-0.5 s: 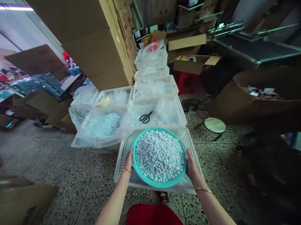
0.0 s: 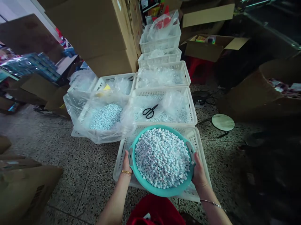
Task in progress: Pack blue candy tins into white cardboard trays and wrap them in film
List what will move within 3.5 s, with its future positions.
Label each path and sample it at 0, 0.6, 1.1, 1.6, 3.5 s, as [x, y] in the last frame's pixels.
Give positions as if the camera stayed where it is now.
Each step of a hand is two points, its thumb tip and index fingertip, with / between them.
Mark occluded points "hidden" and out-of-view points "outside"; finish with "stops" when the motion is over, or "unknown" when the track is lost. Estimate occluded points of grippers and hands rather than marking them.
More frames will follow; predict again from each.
teal plastic basket of white and blue candies: [162, 160] [121, 191] [40, 208] [6, 173] outside
left hand: [127, 150]/[134, 146] [80, 182]/[97, 175] [8, 207]/[33, 192] outside outside
right hand: [194, 151]/[184, 147] [152, 181]/[149, 169] [57, 183]/[61, 178] [19, 148]/[20, 153] outside

